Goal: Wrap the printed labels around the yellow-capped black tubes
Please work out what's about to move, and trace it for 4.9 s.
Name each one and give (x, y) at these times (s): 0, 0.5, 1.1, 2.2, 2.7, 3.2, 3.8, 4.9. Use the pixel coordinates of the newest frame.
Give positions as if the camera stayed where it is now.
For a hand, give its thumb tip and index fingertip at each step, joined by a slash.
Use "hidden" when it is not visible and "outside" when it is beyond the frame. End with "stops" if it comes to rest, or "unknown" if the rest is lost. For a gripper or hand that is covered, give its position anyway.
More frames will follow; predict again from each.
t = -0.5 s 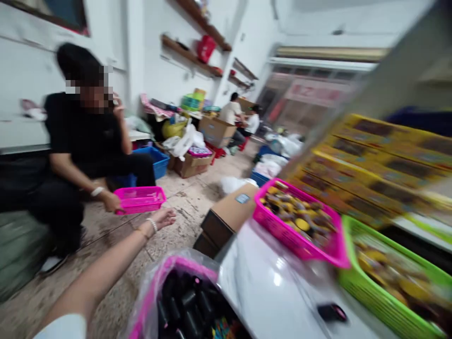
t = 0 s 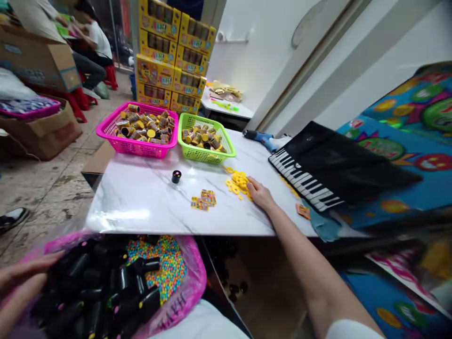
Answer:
black tube with pink dot: hidden hidden hidden hidden (157, 270) (170, 233) (179, 206) (179, 169)
pile of yellow plastic rings: (239, 183) (239, 188) (239, 196) stops
right hand: (247, 183)/(246, 179) (228, 178)/(224, 171) (199, 252)/(192, 247) (156, 278)/(146, 273) (154, 279)/(142, 274) (169, 243)/(163, 233) (180, 210)/(176, 201) (175, 174)/(172, 164)

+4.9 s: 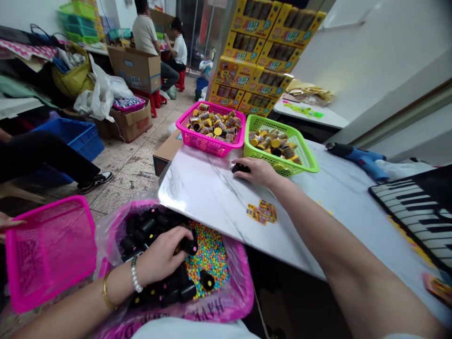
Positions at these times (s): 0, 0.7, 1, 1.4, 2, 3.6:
black tube with pink dot: hidden (199, 253) (191, 256) (196, 259) (202, 256) (264, 180)
black tube with pink dot: (189, 246) (190, 238) (188, 242) (192, 236) (189, 242) (192, 243)
left hand: (179, 250)/(192, 241) (189, 246)/(193, 233) (186, 241)/(189, 236) (187, 242)/(196, 230) (186, 246)/(193, 237) (187, 249)/(199, 240)
right hand: (235, 172)/(234, 162) (201, 255)/(198, 249) (198, 263)/(192, 262) (204, 266)/(196, 250) (210, 259)/(197, 249) (231, 256)/(223, 247)

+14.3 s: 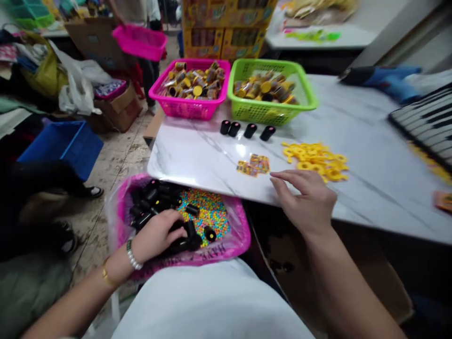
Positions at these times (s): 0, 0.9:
right hand: (277, 179)/(272, 176) (200, 214)/(196, 210)

